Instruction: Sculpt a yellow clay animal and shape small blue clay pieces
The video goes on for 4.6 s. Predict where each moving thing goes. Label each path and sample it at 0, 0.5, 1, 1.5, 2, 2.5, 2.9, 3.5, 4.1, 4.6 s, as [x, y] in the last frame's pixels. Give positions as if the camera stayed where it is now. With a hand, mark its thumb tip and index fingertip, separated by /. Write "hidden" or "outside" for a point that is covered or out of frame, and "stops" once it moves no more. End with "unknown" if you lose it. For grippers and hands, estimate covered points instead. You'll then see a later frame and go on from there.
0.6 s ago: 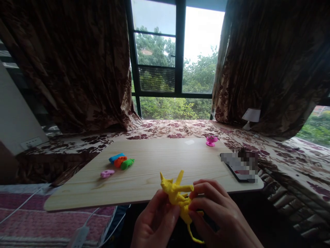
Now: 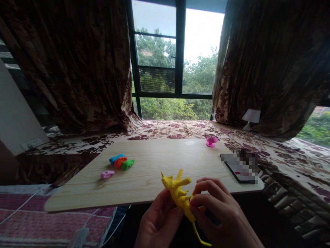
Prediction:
yellow clay animal: [180, 198] [181, 197] [181, 196] [180, 200] [181, 204] [181, 205] [182, 208] [179, 202] [168, 164] [168, 164]
left hand: [185, 206]/[176, 188] [186, 208]/[175, 186] [187, 205]/[178, 187] [183, 205]/[176, 186] [178, 205]/[183, 188] [176, 211]/[183, 193] [178, 214]/[188, 195] [175, 205]/[178, 184] [169, 163]/[168, 162] [168, 163]/[167, 160]
right hand: [197, 206]/[191, 208] [198, 207]/[192, 210] [195, 207]/[190, 205] [199, 197]/[194, 195] [206, 208]/[194, 204] [198, 222]/[185, 212] [193, 223]/[183, 220] [206, 201]/[197, 192] [217, 204]/[210, 195] [216, 205]/[210, 197]

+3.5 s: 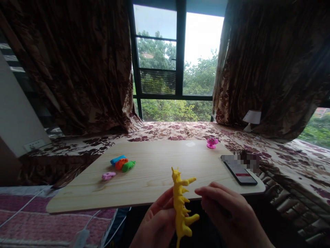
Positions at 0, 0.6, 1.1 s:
yellow clay animal: [179, 204] [168, 166] [169, 166]
left hand: [176, 207]/[179, 186] [170, 165]/[169, 164] [168, 164]/[167, 162]
right hand: [206, 203]/[197, 194] [217, 206]/[211, 196] [216, 207]/[210, 199]

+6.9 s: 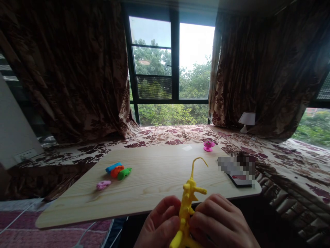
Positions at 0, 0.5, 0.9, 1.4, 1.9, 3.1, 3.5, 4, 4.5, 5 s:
right hand: [191, 225]/[193, 229] [199, 221]/[193, 217] [203, 218]/[197, 212] [195, 219]/[190, 214] [194, 213]/[190, 219] [195, 224]/[191, 226] [198, 223]/[189, 217] [201, 223]/[197, 223] [200, 225]/[196, 216] [201, 224]/[197, 223]

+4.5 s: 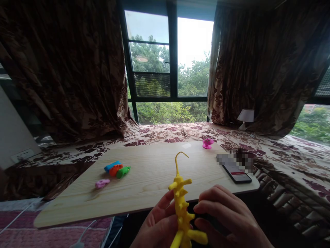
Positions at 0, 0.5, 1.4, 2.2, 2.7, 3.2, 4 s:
yellow clay animal: [181, 209] [182, 210] [184, 211] [181, 209] [181, 207] [183, 205] [181, 199]
left hand: [181, 217]/[182, 189] [182, 217]/[182, 190] [182, 216]/[183, 195] [180, 218]/[176, 196] unknown
right hand: [198, 223]/[194, 214] [199, 221]/[194, 221] [192, 224]/[190, 221] [199, 219]/[193, 214] [197, 212]/[192, 216] [196, 215]/[190, 205] [190, 207]/[188, 212]

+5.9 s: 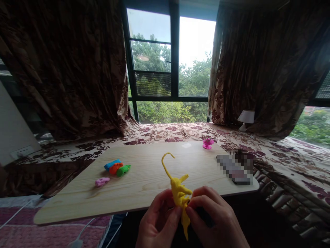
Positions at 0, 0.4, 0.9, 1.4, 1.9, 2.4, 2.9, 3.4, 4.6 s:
yellow clay animal: [180, 198] [180, 208] [183, 211] [183, 213] [185, 214] [185, 213] [184, 211] [186, 211] [188, 213]
left hand: [183, 206]/[175, 191] [176, 203]/[180, 193] [179, 206]/[188, 203] unknown
right hand: [194, 209]/[190, 212] [210, 202]/[204, 198] [198, 213]/[188, 203] [197, 210]/[190, 210] [195, 209]/[190, 213] [201, 210]/[196, 213] [209, 205]/[199, 200] [199, 214]/[193, 207] [201, 204]/[196, 205]

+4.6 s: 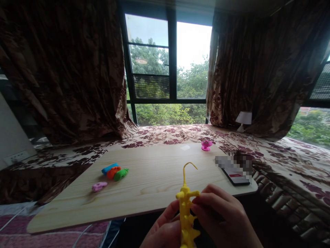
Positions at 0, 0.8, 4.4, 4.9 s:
right hand: [198, 208]/[193, 209] [197, 222]/[187, 216] [200, 204]/[194, 201] [195, 204]/[189, 210]

